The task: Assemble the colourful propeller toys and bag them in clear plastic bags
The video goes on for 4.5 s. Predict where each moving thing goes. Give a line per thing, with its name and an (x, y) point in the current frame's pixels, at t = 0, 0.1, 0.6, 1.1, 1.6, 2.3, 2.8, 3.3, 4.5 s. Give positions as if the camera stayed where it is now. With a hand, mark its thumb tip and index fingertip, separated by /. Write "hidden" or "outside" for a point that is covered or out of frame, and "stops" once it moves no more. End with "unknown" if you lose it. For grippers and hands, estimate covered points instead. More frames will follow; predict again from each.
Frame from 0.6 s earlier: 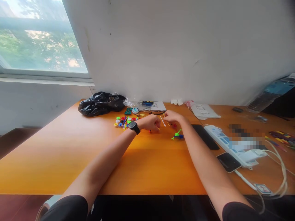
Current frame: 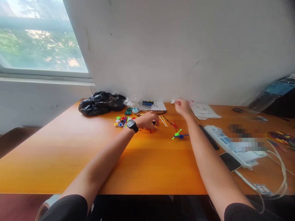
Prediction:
red plastic stick: (175, 125) (175, 125) (175, 124) (177, 115) (172, 108) (163, 109) (166, 119) stops
red round toy cap: (175, 126) (175, 126) (175, 125) (174, 116) (172, 107) (162, 109) hidden hidden hidden
green plastic stick: (177, 134) (177, 134) (177, 134) (177, 134) (177, 134) (177, 134) (177, 134) (177, 134) (165, 113)
green round toy cap: (177, 134) (177, 134) (177, 134) (177, 134) (177, 134) (177, 134) (177, 134) (177, 135) (163, 113)
left hand: (156, 129)/(157, 127) (156, 129)/(157, 127) (159, 117)/(160, 116) (156, 129)/(157, 124) (156, 128)/(156, 124) (163, 112)/(162, 111) (160, 122)/(162, 121) (157, 121)/(158, 121) (163, 118)/(164, 117)
right hand: (175, 106)/(177, 107) (175, 110)/(177, 110) (174, 128)/(177, 125) (176, 117)/(175, 115) (170, 112)/(170, 110) (161, 111)/(162, 110) (166, 119)/(167, 119) (179, 136)/(176, 133) (161, 115)/(167, 116)

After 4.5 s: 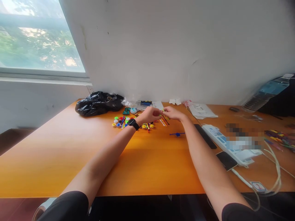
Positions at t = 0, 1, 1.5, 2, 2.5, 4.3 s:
green plastic stick: (163, 113) (165, 120) (165, 120) (165, 120) (165, 120) hidden
green round toy cap: (161, 113) (157, 123) stops
blue plastic stick: (177, 134) (177, 134) (177, 135) (170, 127) (163, 105) (159, 125)
blue round toy cap: (177, 134) (177, 134) (178, 135) (168, 126) (161, 107) hidden
left hand: (161, 118)/(162, 117) (159, 125)/(160, 123) (155, 124)/(157, 124) (156, 122)/(158, 118) (164, 110)/(162, 108) unknown
right hand: (159, 115)/(165, 116) (167, 134)/(171, 126) (182, 136)/(179, 131) (170, 130)/(168, 126) (161, 109)/(162, 107) (160, 121)/(163, 117)

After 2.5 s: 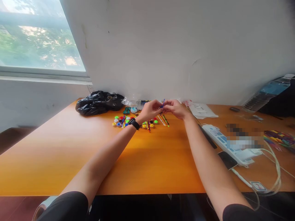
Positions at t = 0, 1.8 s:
blue plastic stick: (163, 104) (159, 124)
right hand: (162, 108)/(163, 107) (161, 121)/(163, 117)

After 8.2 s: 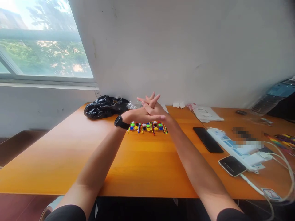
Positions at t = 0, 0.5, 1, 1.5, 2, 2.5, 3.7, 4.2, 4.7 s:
black round toy cap: hidden hidden hidden hidden hidden hidden (125, 122) (124, 118) (131, 125)
left hand: (167, 118)/(164, 95) (145, 106)/(147, 97) (123, 119)/(121, 117) (125, 121)/(121, 121) (126, 121)/(122, 120) (124, 122)/(121, 120) (124, 124)/(126, 124) (124, 119)/(124, 119) (125, 114)/(123, 114)
right hand: (141, 101)/(137, 98) (146, 105)/(146, 100) (137, 122)/(137, 123) (133, 126)/(132, 127) (129, 130)/(127, 128) (128, 132)/(127, 131) (127, 132)/(127, 131) (125, 134)/(125, 130) (125, 133)/(124, 125)

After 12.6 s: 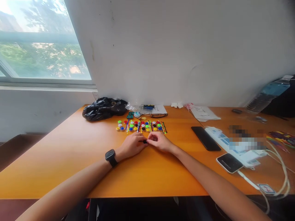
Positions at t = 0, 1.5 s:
left hand: (148, 144)/(147, 144) (141, 131)/(141, 131)
right hand: (146, 141)/(149, 142) (149, 132)/(151, 136)

